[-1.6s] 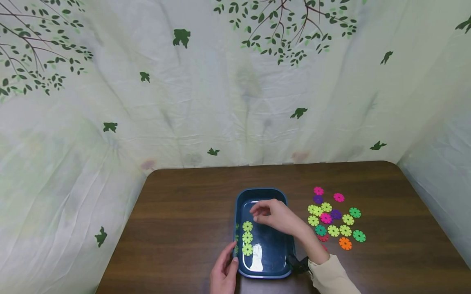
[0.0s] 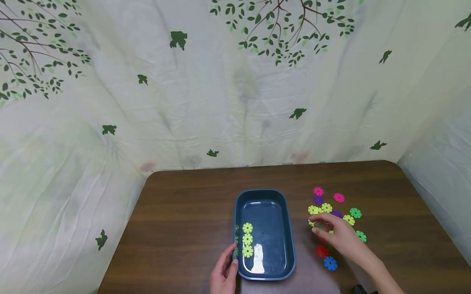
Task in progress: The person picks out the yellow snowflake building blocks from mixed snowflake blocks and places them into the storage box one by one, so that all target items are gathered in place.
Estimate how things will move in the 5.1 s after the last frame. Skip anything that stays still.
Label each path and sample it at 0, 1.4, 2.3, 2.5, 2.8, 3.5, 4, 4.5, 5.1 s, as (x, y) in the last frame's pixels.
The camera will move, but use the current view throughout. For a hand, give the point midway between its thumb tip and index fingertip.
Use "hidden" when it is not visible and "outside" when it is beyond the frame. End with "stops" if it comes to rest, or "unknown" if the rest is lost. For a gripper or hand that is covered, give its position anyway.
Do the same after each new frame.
yellow snowflake block: (345, 232) (345, 232) (345, 232) (345, 232) (344, 234) (337, 232) (325, 222) (311, 215) (295, 208)
right hand: (304, 225) (336, 232) (335, 232) (335, 233) (336, 233) (329, 230) (320, 221) (306, 215) (290, 206)

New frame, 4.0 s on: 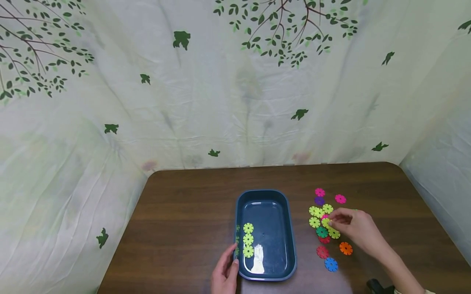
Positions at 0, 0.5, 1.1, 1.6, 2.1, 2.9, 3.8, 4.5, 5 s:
yellow snowflake block: (327, 223) (312, 216) (297, 208) (284, 208) (272, 206) (257, 207) (250, 214) (249, 217) (248, 218)
right hand: (321, 222) (307, 215) (291, 207) (278, 205) (266, 203) (252, 204) (245, 211) stops

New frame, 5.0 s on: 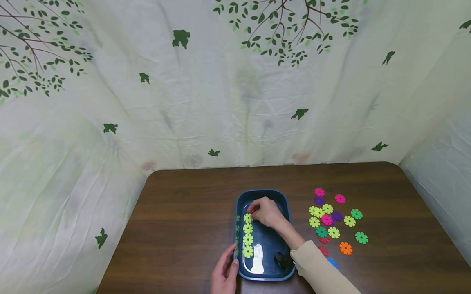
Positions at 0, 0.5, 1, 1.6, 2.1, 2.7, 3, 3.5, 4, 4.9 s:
right hand: (243, 213) (241, 208) (243, 204) (255, 203) (272, 210) (293, 223) (304, 227) (317, 227) (323, 232) (324, 233)

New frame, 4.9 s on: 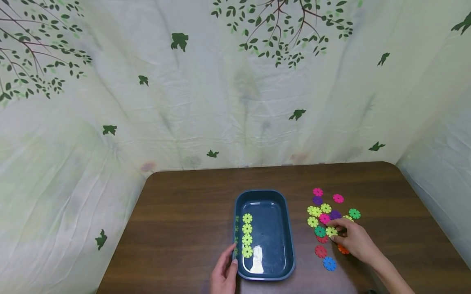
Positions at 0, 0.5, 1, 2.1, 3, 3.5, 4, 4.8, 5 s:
yellow snowflake block: (331, 232) (332, 233) (330, 233) (324, 229) (308, 215) (295, 211) (282, 210) (266, 211) (262, 211)
right hand: (322, 233) (321, 233) (320, 234) (317, 227) (303, 213) (290, 209) (276, 208) (260, 206) (257, 206)

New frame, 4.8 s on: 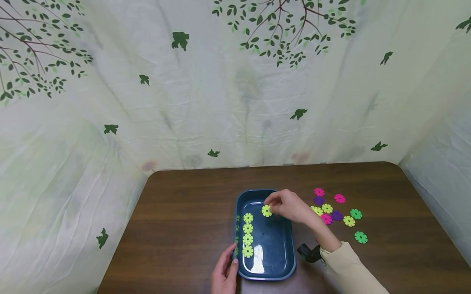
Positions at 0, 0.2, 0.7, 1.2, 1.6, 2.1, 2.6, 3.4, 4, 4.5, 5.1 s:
yellow snowflake block: (266, 211) (263, 211) (257, 207) (252, 208) stops
right hand: (261, 206) (258, 206) (252, 204) (247, 204) (245, 204) (246, 204) (245, 204) (256, 199) (275, 207) (296, 216) (310, 211)

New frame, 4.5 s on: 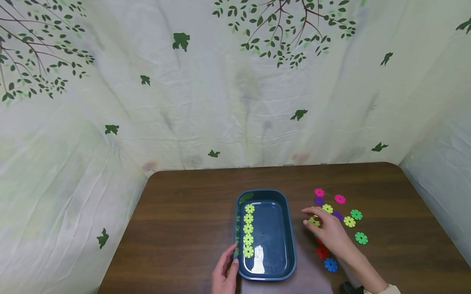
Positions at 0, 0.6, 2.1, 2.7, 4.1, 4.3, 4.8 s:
yellow snowflake block: (318, 212) (318, 212) (315, 210) (314, 210) (296, 207) (293, 209) (284, 219)
right hand: (296, 216) (310, 211) (308, 210) (307, 209) (289, 205) (285, 207) (275, 216)

